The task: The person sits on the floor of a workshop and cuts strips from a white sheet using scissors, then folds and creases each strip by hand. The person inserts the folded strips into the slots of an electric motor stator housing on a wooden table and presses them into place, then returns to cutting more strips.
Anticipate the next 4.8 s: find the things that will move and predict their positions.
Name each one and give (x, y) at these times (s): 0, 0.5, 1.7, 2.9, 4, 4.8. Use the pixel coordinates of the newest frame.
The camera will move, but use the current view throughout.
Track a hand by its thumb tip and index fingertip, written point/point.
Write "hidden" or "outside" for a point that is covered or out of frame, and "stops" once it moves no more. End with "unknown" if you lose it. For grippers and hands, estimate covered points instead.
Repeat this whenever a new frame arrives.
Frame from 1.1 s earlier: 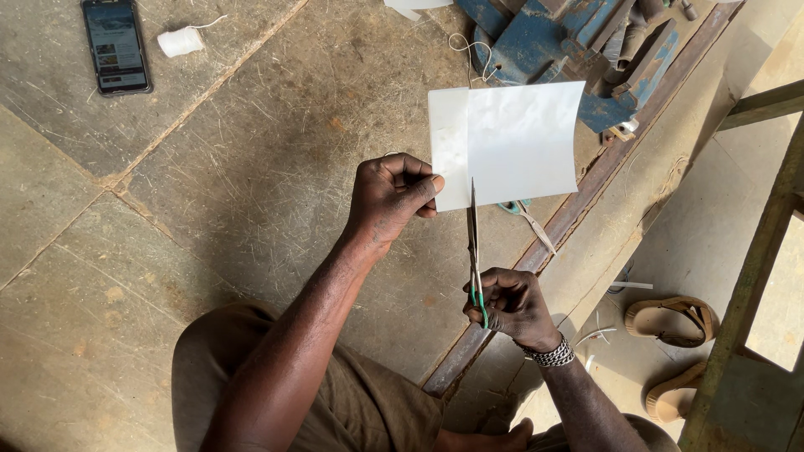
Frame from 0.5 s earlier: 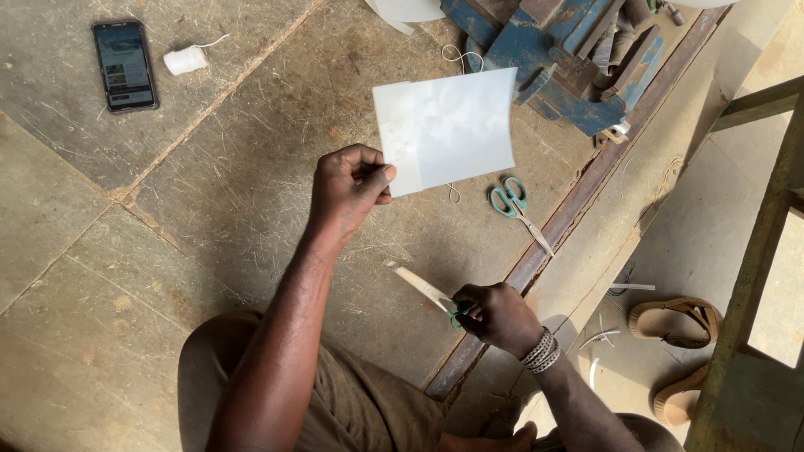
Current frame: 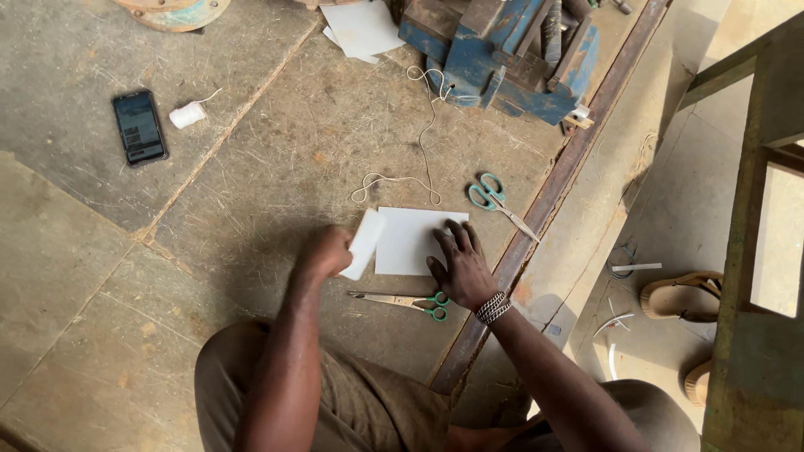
large white sheet: (421, 241) (426, 223) (444, 203) (443, 202) (442, 210) (442, 210)
narrow white strip: (363, 244) (307, 269) stops
scissors with large teal handles: (501, 207) (501, 207) (501, 207) (506, 206) (520, 209) (520, 209)
left hand: (349, 256)/(347, 255) (398, 240)/(381, 208) (415, 232)/(421, 202) (415, 234)/(423, 203) (403, 236)/(358, 182) (408, 210)/(359, 149)
right hand: (428, 259)/(435, 226) (428, 234)/(427, 204) (439, 216)/(437, 188) (427, 235)/(438, 181) (424, 245)/(440, 181) (426, 246)/(443, 181)

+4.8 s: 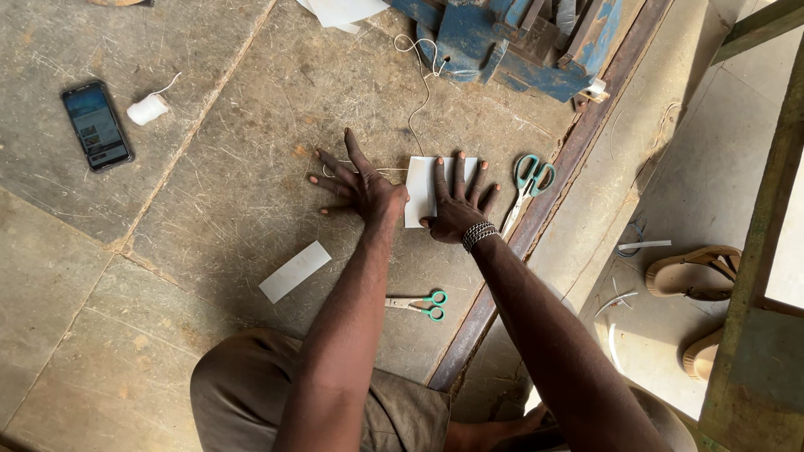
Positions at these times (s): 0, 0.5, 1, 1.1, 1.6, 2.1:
left hand: (402, 193)/(344, 130) (402, 176)/(341, 110) (397, 163)/(339, 95) (396, 161)/(339, 95) (409, 131)/(354, 93) (421, 87)/(415, 88)

